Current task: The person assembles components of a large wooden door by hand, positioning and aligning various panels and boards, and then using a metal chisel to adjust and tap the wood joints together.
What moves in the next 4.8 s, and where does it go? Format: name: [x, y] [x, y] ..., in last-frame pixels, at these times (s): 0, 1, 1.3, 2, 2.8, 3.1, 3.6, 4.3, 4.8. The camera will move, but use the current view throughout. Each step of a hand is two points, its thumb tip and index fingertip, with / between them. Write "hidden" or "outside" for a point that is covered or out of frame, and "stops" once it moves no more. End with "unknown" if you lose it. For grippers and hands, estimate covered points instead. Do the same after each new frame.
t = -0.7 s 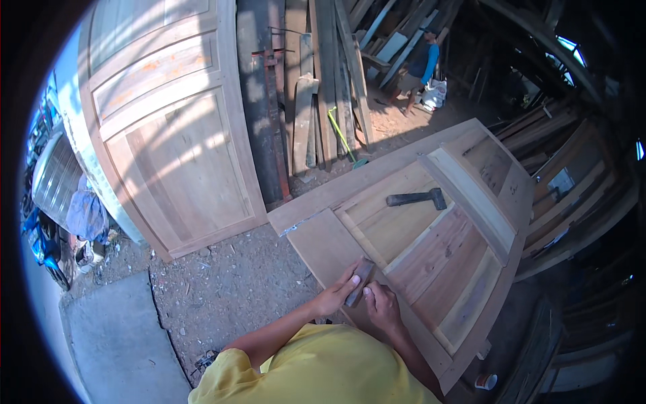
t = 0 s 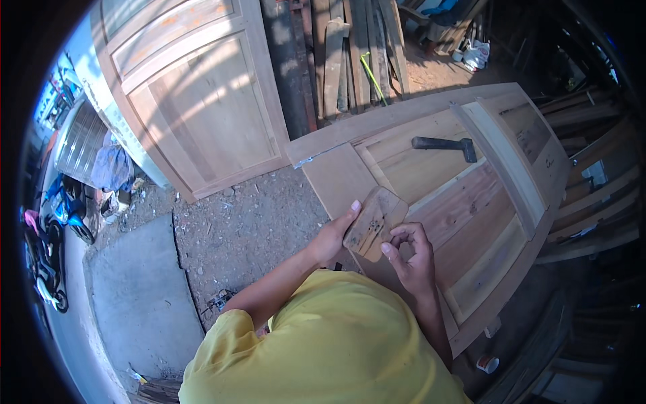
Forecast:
small wooden block with holes: [376, 224] [384, 206] [381, 209] [374, 215] [373, 216] [378, 217] [381, 217] [392, 217] [412, 235]
left hand: [355, 203]/[379, 214] [364, 175]/[381, 184] [369, 188]/[381, 177] [363, 230]/[379, 189] [353, 210]/[376, 207] [350, 208]/[375, 201] [360, 251]/[374, 182] [379, 260]/[396, 179] [385, 259]/[406, 222]
right hand: [384, 244]/[395, 233] [393, 228]/[411, 210] [388, 229]/[410, 214] [385, 227]/[408, 216] [396, 221]/[406, 214] [404, 226]/[411, 216] [408, 225]/[409, 216] [416, 240]/[393, 205] [434, 260]/[407, 220]

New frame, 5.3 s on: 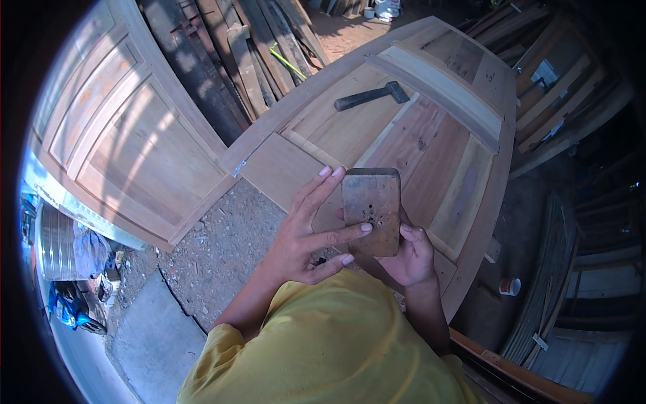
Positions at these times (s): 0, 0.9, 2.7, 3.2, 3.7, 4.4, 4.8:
small wooden block with holes: [371, 212] [394, 215] [196, 152] [283, 103] [278, 102] [339, 65] [384, 33]
left hand: [349, 255]/[363, 229] [355, 245]/[368, 220] [162, 210]/[168, 206] [181, 154]/[187, 145] [221, 118]/[220, 120] [296, 69]/[296, 70] [307, 56]/[307, 58]
right hand: [407, 218]/[373, 190] [383, 236]/[426, 193] [190, 168]/[195, 138] [277, 108]/[296, 93] [272, 107]/[288, 97] [330, 68]/[349, 61] [375, 36]/[391, 32]

